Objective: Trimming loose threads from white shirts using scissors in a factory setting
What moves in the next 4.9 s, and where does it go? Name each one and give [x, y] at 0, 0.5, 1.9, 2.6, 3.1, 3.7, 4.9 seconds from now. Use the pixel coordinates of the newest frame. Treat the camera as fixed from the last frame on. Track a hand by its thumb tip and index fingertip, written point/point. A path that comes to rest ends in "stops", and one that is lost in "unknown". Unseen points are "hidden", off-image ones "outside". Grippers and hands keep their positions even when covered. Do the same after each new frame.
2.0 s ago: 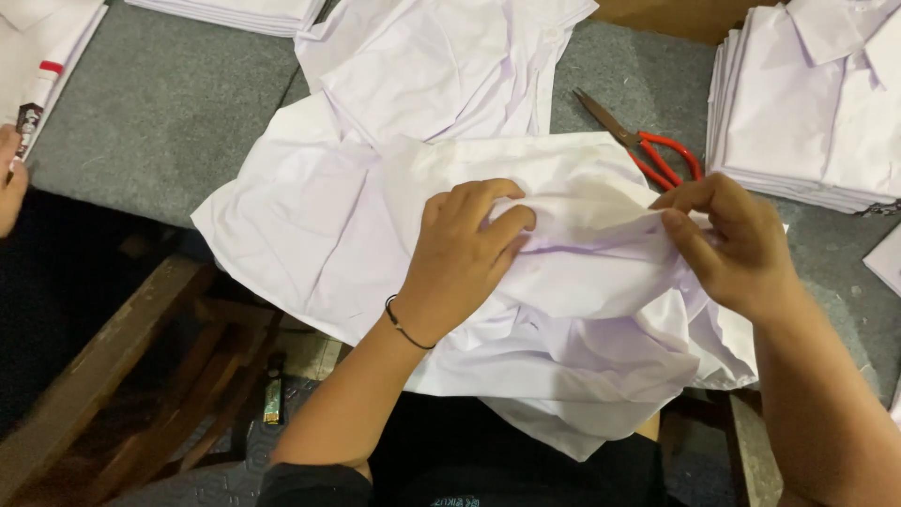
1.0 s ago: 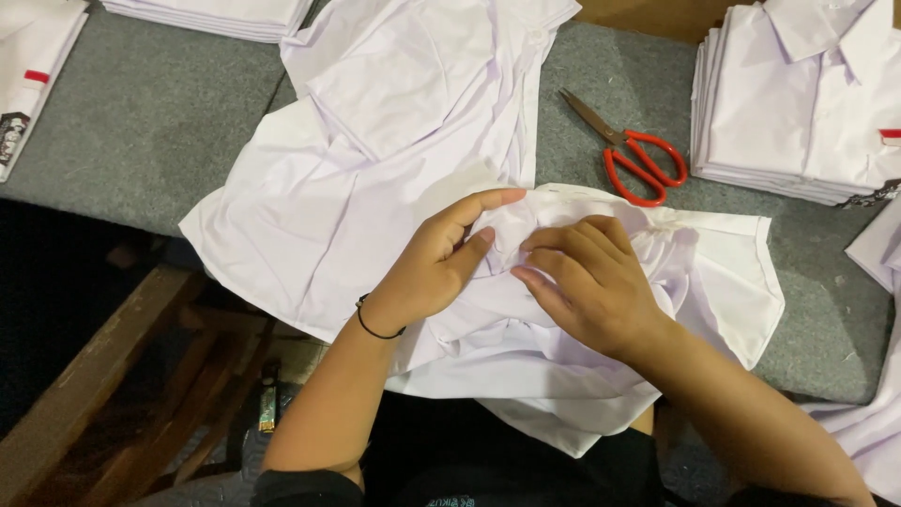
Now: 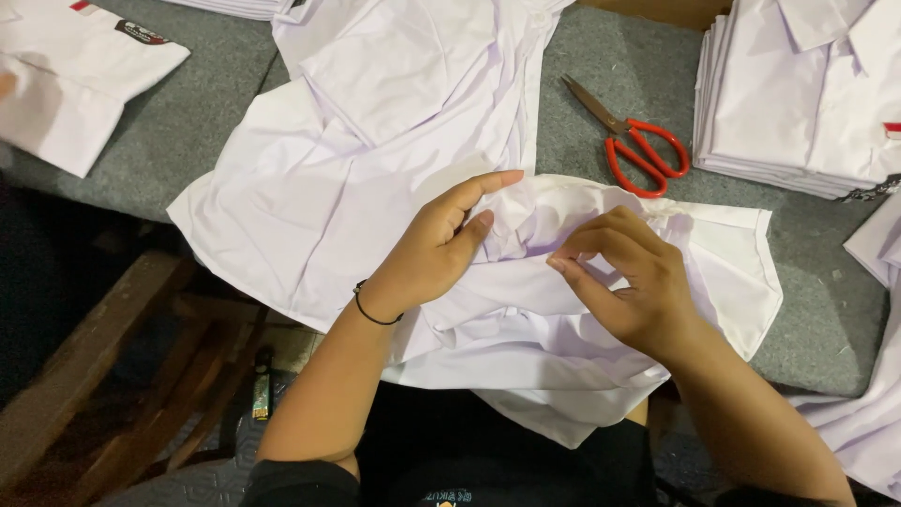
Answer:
red-handled scissors: [626, 132] [626, 132] [626, 132] [626, 132] [626, 132] [634, 136] [622, 288]
white shirt: [563, 299] [564, 299] [572, 287] [578, 290] [588, 293] [587, 294] [567, 292]
left hand: [484, 211]/[519, 171] [488, 212]/[519, 173] [534, 312]/[502, 309] [517, 217]/[529, 225] [522, 228]/[525, 234] [497, 222]/[494, 183] [446, 234]/[427, 206]
right hand: [555, 255]/[557, 257] [546, 250]/[539, 256] [654, 192]/[653, 198] [724, 338]/[720, 347] [667, 152]/[676, 143] [650, 171]/[651, 156] [621, 324]/[659, 281]

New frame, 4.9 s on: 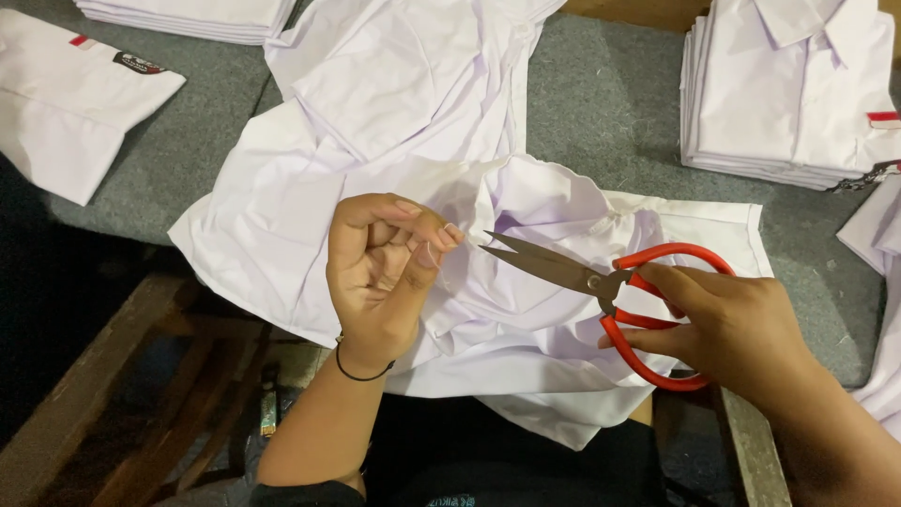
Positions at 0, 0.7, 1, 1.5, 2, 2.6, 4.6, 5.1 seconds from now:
red-handled scissors: [612, 289] [599, 289] [596, 288] [647, 183] [599, 137] [619, 135] hidden hidden
white shirt: [556, 296] [555, 297] [554, 297] [560, 291] [560, 291] [561, 291] [596, 194] [788, 249]
left hand: [430, 246]/[411, 220] [429, 245]/[411, 223] [431, 248]/[412, 226] [416, 252]/[408, 227] [491, 273]/[505, 241] [449, 274]/[409, 190] unknown
right hand: [615, 324]/[649, 281] [604, 322]/[637, 280] [603, 320]/[631, 282] [636, 225]/[675, 201] [603, 156]/[627, 147] [610, 215]/[589, 180] outside outside

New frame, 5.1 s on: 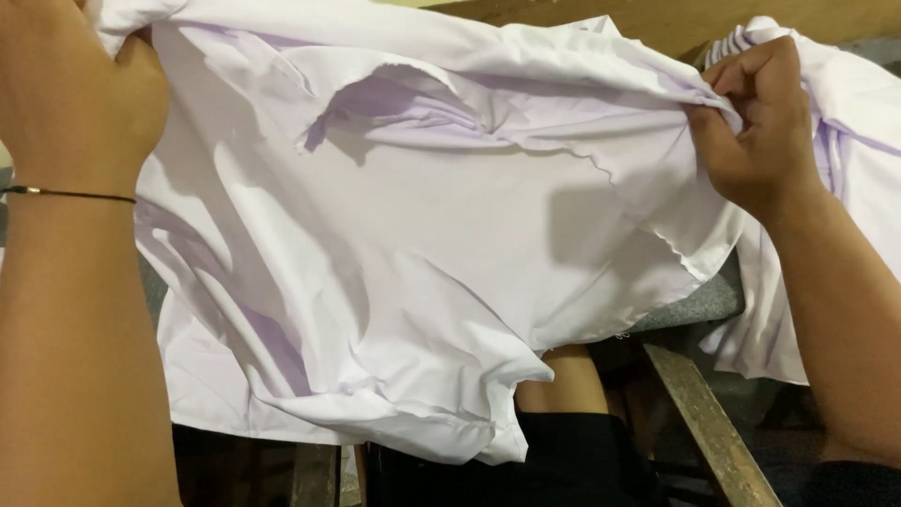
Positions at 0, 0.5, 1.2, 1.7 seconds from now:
white shirt: [443, 225] [462, 224] [501, 295] [496, 297]
right hand: [703, 104]/[732, 86] [763, 124]/[777, 107] [561, 245]/[555, 225] [396, 320]/[390, 308]

